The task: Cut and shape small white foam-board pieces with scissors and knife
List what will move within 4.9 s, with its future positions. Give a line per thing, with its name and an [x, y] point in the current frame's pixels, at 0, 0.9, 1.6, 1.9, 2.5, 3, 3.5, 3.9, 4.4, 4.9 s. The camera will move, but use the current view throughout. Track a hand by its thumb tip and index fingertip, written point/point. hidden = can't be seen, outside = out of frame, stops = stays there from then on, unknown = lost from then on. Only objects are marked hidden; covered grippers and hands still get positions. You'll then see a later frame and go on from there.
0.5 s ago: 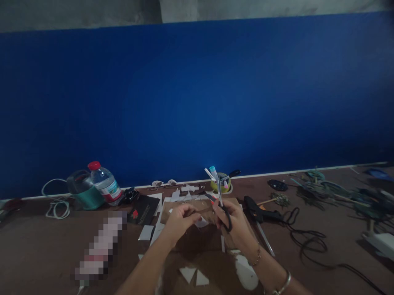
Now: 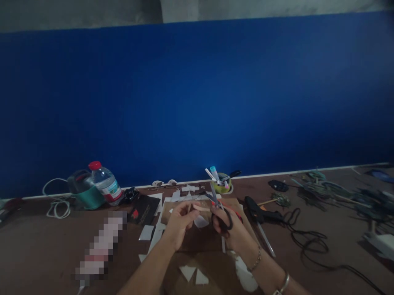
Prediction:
black-handled scissors: [218, 207] [204, 218] [205, 218] [205, 219] [205, 219] [206, 221] [211, 211] [216, 209] [214, 210] [206, 222]
small white foam-board piece: [203, 208] [198, 219] [198, 219] [198, 219] [198, 220] [199, 220] [199, 220] [202, 217] [199, 208] [194, 217]
left hand: [200, 211]/[198, 206] [200, 209]/[196, 211] [199, 208]/[196, 212] [197, 208]/[193, 213] [198, 211]/[194, 215] [198, 212]/[193, 214] [199, 208]/[200, 213] [202, 216]/[206, 205] [198, 214]/[198, 202] [193, 228]/[195, 216]
right hand: [211, 208]/[216, 219] [207, 227]/[203, 226] [209, 230]/[203, 230] [209, 231]/[204, 232] [205, 231]/[203, 233] [204, 229]/[203, 233] [202, 218]/[209, 225] [207, 212]/[213, 221] [203, 215]/[210, 222] [208, 230]/[206, 233]

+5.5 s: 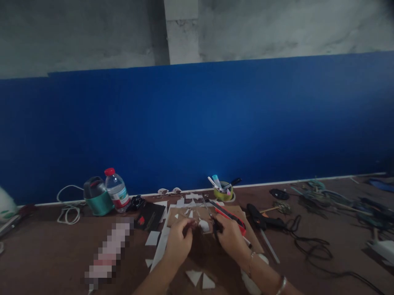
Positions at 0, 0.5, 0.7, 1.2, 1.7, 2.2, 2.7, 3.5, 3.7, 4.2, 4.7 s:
black-handled scissors: [214, 220] [212, 216] [211, 219] [217, 215] [217, 214] [217, 216] [216, 220] [208, 238] [214, 233] [214, 229] [214, 225]
left hand: [191, 229]/[195, 221] [198, 226]/[195, 224] [206, 235]/[205, 235] [190, 220]/[191, 224] outside/[181, 285] [181, 282]/[186, 290] [202, 225]/[205, 228] [200, 223]/[200, 234] [200, 223]/[201, 229] [200, 226]/[203, 224] [197, 228]/[202, 217]
right hand: [217, 228]/[210, 227] [218, 225]/[211, 222] [218, 229]/[210, 225] [217, 219]/[213, 210] [215, 219]/[213, 213] [214, 220]/[211, 214] [207, 223]/[208, 215] [218, 244]/[203, 228] [215, 235]/[206, 224] [213, 232]/[207, 226] [211, 229]/[207, 223]

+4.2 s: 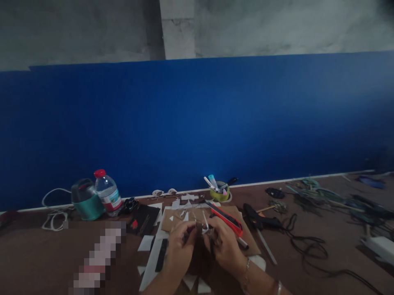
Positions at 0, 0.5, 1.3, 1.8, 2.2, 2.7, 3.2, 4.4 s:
black-handled scissors: [211, 231] [210, 227] [197, 241] [165, 254] [165, 247] [165, 240] [167, 240] [170, 241]
brown cardboard sheet: [203, 225] [203, 225] [203, 233] [200, 236] [202, 236] [202, 235] stops
left hand: [196, 229]/[199, 227] [193, 231]/[198, 219] [161, 220]/[155, 233] [161, 221]/[156, 232] [162, 221]/[157, 232] [162, 223]/[157, 233] [164, 223]/[159, 234] [171, 223]/[164, 239]
right hand: [209, 235]/[202, 228] [207, 231]/[203, 225] [194, 240]/[190, 254] [159, 252]/[154, 271] unknown

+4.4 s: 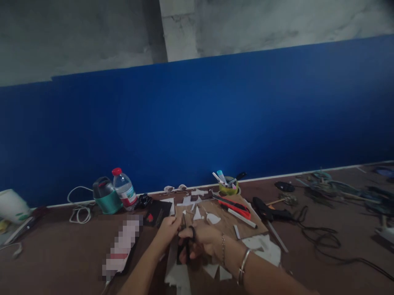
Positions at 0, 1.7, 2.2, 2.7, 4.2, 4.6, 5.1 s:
black-handled scissors: [185, 231] hidden [186, 230] [193, 233] [195, 215] [190, 212] [188, 214]
brown cardboard sheet: [219, 220] [217, 220] [215, 217] [214, 215] [213, 223] stops
left hand: [185, 215]/[179, 230] [183, 213]/[177, 228] [180, 213]/[176, 228] [186, 216]/[182, 225] [178, 218]/[180, 220] stops

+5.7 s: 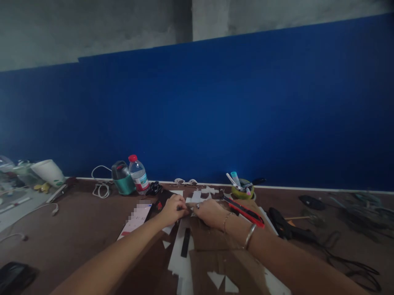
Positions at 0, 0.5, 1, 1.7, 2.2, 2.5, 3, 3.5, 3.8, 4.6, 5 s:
black-handled scissors: [193, 210] [197, 210] [226, 202] [227, 212] [228, 212] [229, 212] [221, 216] [221, 216] [221, 216] [220, 216] [232, 212]
brown cardboard sheet: [220, 233] [228, 221] stops
small brown-backed white board piece: hidden [186, 199] [216, 205] [216, 214] [216, 217] [216, 215] [211, 210] [217, 213] [215, 216] [216, 214] [221, 216]
left hand: [188, 212]/[186, 214] [184, 197]/[185, 200] [206, 214]/[213, 206] [215, 217]/[211, 223] [216, 221]/[214, 228] [214, 218]/[211, 229] [208, 204]/[209, 208] [218, 211]/[216, 209] [215, 210]/[214, 211] [215, 210]/[215, 210] [219, 215]/[219, 214]
right hand: [203, 214]/[198, 214] [209, 214]/[204, 213] [218, 208]/[219, 206] [217, 221]/[221, 215] [216, 220]/[221, 215] [216, 219]/[222, 213] [214, 222]/[214, 217] unknown

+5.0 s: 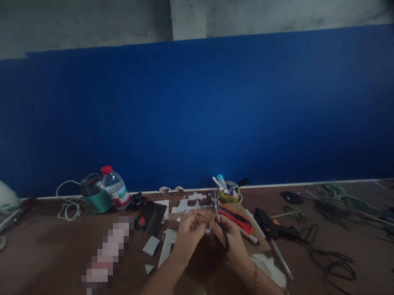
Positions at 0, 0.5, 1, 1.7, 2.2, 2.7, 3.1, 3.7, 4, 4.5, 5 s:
black-handled scissors: [219, 220] [219, 219] [207, 227] stops
left hand: [206, 224]/[206, 224] [207, 222]/[204, 227] [199, 217]/[196, 224] [200, 218]/[198, 225] [201, 217]/[199, 221] [202, 218]/[200, 222] [202, 218]/[201, 222] [202, 215]/[202, 217] [203, 218]/[203, 219] [202, 218]/[202, 219] [202, 217]/[202, 223]
right hand: [209, 222]/[213, 231] [209, 222]/[213, 231] [200, 237]/[198, 231] [200, 237]/[198, 234] [200, 237]/[202, 239] [198, 240]/[195, 229] [198, 238]/[196, 233] [201, 235]/[203, 241] [199, 238]/[197, 233] [202, 238]/[204, 243] [200, 238]/[200, 238]

